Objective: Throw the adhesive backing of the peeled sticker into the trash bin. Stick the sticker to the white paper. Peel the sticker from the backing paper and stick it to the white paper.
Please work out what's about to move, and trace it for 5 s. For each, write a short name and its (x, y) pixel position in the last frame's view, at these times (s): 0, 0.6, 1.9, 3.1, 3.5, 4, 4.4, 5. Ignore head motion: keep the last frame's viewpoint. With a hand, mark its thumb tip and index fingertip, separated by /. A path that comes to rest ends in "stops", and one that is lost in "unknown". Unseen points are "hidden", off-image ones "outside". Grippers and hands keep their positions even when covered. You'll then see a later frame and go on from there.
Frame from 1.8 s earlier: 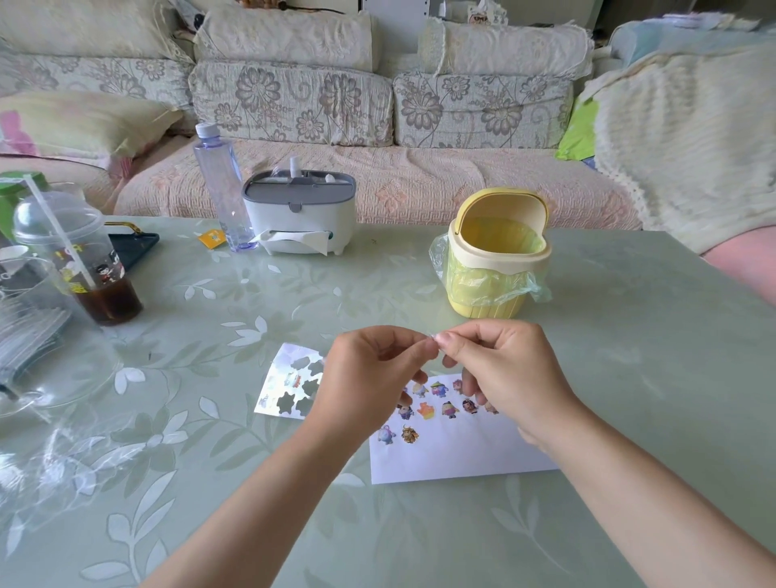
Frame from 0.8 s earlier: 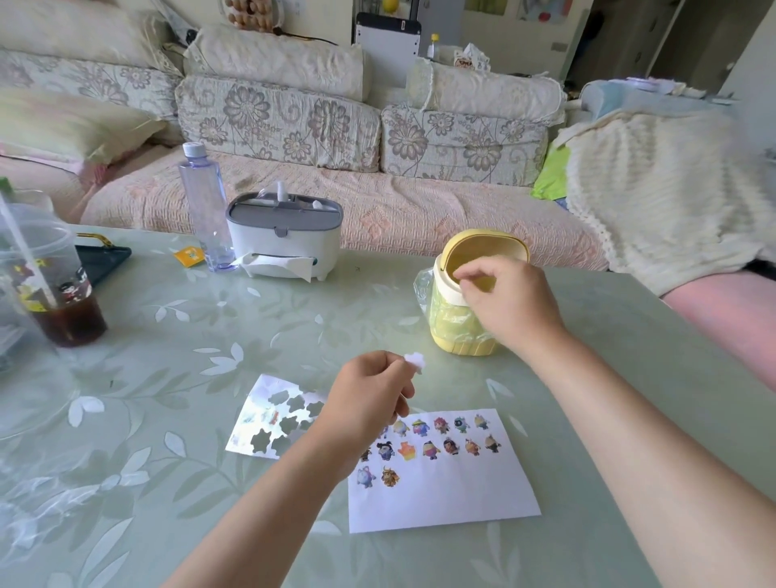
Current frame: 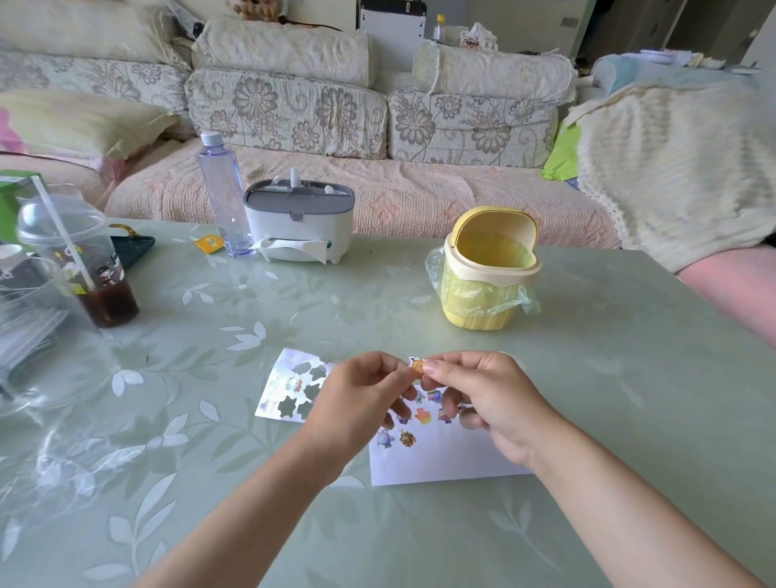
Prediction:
sticker backing sheet with cut-out holes: (292, 386) (292, 386) (292, 386) (292, 386) (292, 386) (292, 386) (292, 386) (305, 366)
orange cartoon sticker: (417, 365) (436, 394) (428, 438) (429, 437) (430, 438) (431, 440) hidden hidden
left hand: (413, 368)/(413, 386) (401, 405)/(406, 398) (412, 459)/(429, 436) (430, 483)/(432, 445) (436, 474)/(435, 438) (436, 456)/(431, 439) (331, 375)/(342, 352) (285, 364)/(275, 340)
right hand: (424, 368)/(421, 375) (442, 389)/(444, 403) (434, 439)/(431, 448) (458, 472)/(441, 452) (455, 460)/(428, 433) (455, 455)/(446, 461) (387, 387)/(378, 366) (356, 346)/(345, 336)

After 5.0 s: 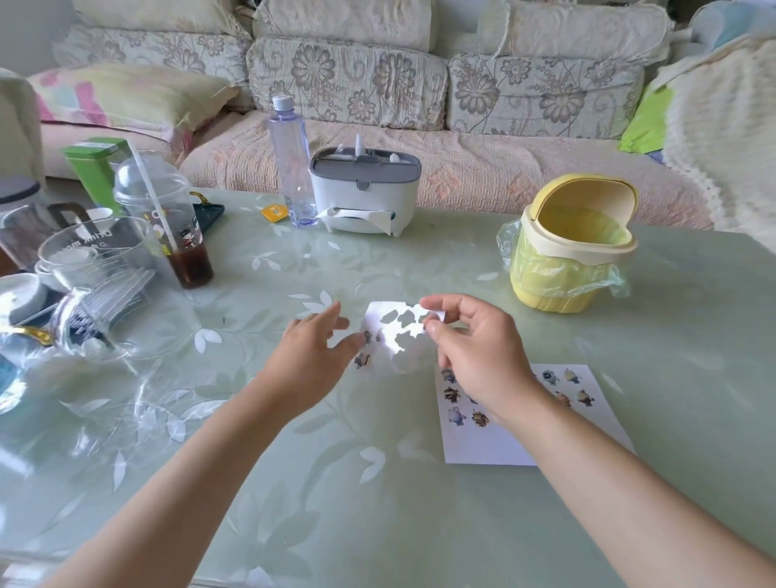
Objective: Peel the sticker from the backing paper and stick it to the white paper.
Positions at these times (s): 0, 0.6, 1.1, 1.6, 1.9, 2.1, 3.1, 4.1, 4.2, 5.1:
sticker backing sheet with cut-out holes: (395, 333) (414, 315) (402, 329) (396, 308) (392, 297) (394, 302) (402, 292) (391, 290) (395, 290) (407, 286)
left hand: (359, 333)/(346, 308) (408, 336)/(401, 340) (406, 329)/(419, 339) (414, 326)/(427, 334) (409, 322)/(427, 329) (407, 324)/(421, 336) (418, 321)/(434, 328) (408, 309)/(427, 322) (410, 307)/(425, 319) (411, 310)/(419, 321)
right hand: (433, 319)/(423, 307) (425, 326)/(412, 314) (423, 323)/(415, 323) (432, 318)/(427, 328) (421, 320)/(420, 318) (424, 320)/(419, 322) (436, 313)/(428, 307) (432, 310)/(433, 318) (432, 308)/(433, 315) (437, 304)/(432, 318)

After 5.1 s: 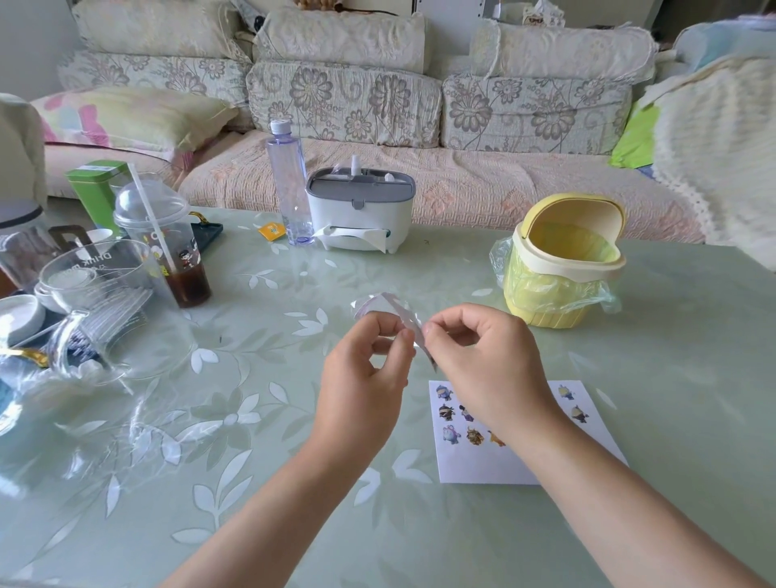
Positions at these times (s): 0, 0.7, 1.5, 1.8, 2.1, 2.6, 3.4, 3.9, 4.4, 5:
sticker backing sheet with cut-out holes: (393, 315) (402, 324) (408, 354) (409, 369) (444, 407) (430, 397) (407, 398) (415, 384) (425, 396) (417, 407)
blue-gray cartoon sticker: hidden (432, 334) (421, 359) (421, 366) (416, 362) (419, 346) (425, 342) (425, 338) (424, 356) (423, 348)
dark brown cartoon sticker: hidden hidden (405, 384) (407, 381) (402, 367) (393, 344) (399, 334) (402, 328) hidden hidden
left hand: (404, 330)/(411, 342) (396, 336)/(403, 347) (385, 357)/(400, 366) (388, 354)/(419, 347) (432, 382)/(428, 363) (406, 366)/(422, 373) (424, 351)/(426, 347) (417, 347)/(420, 366) (404, 340)/(422, 373) (402, 332)/(422, 363)
right hand: (429, 324)/(424, 338) (437, 332)/(423, 313) (437, 359)/(431, 360) (433, 366)/(434, 365) (428, 362)/(432, 367) (427, 347)/(433, 349) (413, 349)/(417, 350) (423, 345)/(420, 331) (413, 361)/(420, 361) (421, 347)/(421, 347)

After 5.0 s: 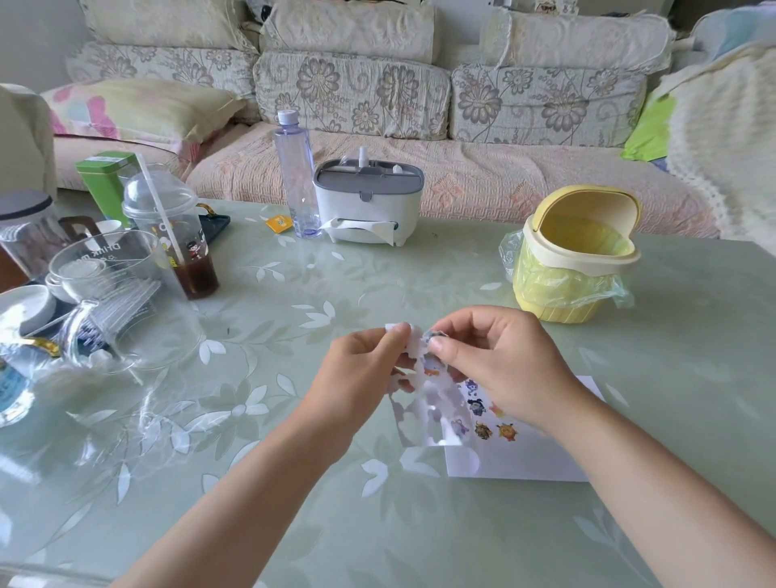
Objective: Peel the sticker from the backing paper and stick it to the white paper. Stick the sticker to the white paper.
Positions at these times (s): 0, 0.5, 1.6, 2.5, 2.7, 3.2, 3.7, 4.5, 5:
sticker backing sheet with cut-out holes: (426, 400) (420, 389) (381, 428) stops
blue-gray cartoon sticker: (433, 341) (441, 326) (511, 332) (530, 434) (528, 434) (533, 434) hidden hidden hidden
dark brown cartoon sticker: hidden (390, 338) (368, 426) stops
left hand: (411, 325)/(431, 356) (415, 366)/(414, 356) (504, 339)/(509, 344) (518, 435)/(515, 400) (519, 435)/(516, 400) (510, 447)/(526, 442) (539, 467)/(527, 431) (548, 475)/(527, 442) (558, 472)/(534, 427)
right hand: (431, 340)/(430, 340) (446, 327)/(440, 326) (517, 337)/(514, 350) (537, 424)/(552, 437) (538, 424)/(558, 437) (540, 429)/(533, 432) (561, 464)/(539, 440) (567, 473)/(547, 449) (568, 484)/(543, 454)

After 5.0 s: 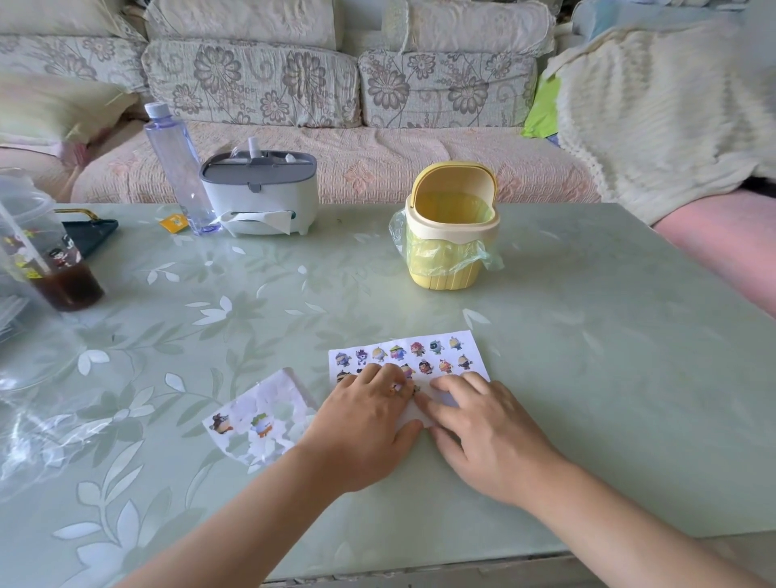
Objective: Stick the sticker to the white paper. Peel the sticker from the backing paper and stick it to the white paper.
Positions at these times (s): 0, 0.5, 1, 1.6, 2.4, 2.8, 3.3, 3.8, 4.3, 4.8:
sticker backing sheet with cut-out holes: (259, 421) (259, 421) (270, 425) (262, 362) (268, 332) (232, 318) (221, 328) (220, 327) (225, 328) (231, 331)
dark brown cartoon sticker: (221, 423) hidden hidden (238, 377) hidden hidden (277, 333) (275, 333) (274, 334) (262, 338)
left hand: (420, 417)/(415, 384) (395, 378)/(404, 366) (245, 397)/(255, 382) (262, 348)/(261, 369) (270, 337)/(273, 346) (272, 333)/(278, 345) (284, 334)/(286, 344) (282, 338)/(286, 347) (282, 340)/(290, 346) (267, 320)/(278, 347)
right hand: (437, 427)/(423, 406) (414, 391)/(400, 373) (284, 409)/(302, 368) (247, 407)/(248, 355) (285, 347)/(289, 340) (274, 331)/(273, 339) (300, 330)/(290, 343) (285, 332)/(278, 334) (295, 321)/(299, 334) (285, 321)/(293, 337)

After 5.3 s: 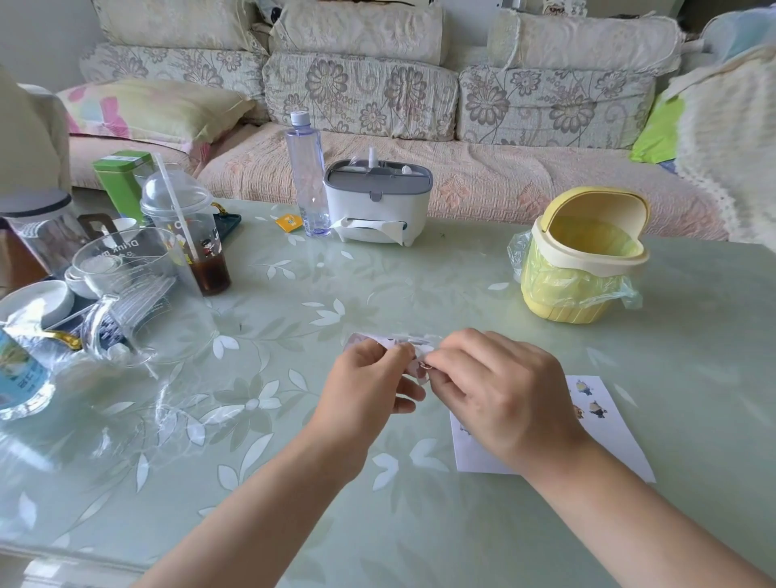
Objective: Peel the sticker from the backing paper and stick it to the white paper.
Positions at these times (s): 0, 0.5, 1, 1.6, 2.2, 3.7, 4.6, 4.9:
sticker backing sheet with cut-out holes: (398, 347) (392, 341) (389, 362) (353, 367) stops
dark brown cartoon sticker: (423, 365) (421, 375) (435, 366) (448, 362) (471, 359) (471, 367) (474, 373) (474, 375)
left hand: (410, 352)/(423, 370) (418, 351)/(427, 369) (403, 372)/(362, 405) (440, 354)/(443, 358) (463, 361)/(471, 359) (464, 366)/(467, 378) (465, 370)/(465, 383) (470, 377)/(470, 390)
right hand: (441, 346)/(440, 359) (440, 355)/(437, 356) (459, 348)/(445, 350) (461, 361)/(442, 347) (476, 357)/(474, 359) (472, 370)/(471, 375) (480, 365)/(476, 383) (487, 380)/(494, 403)

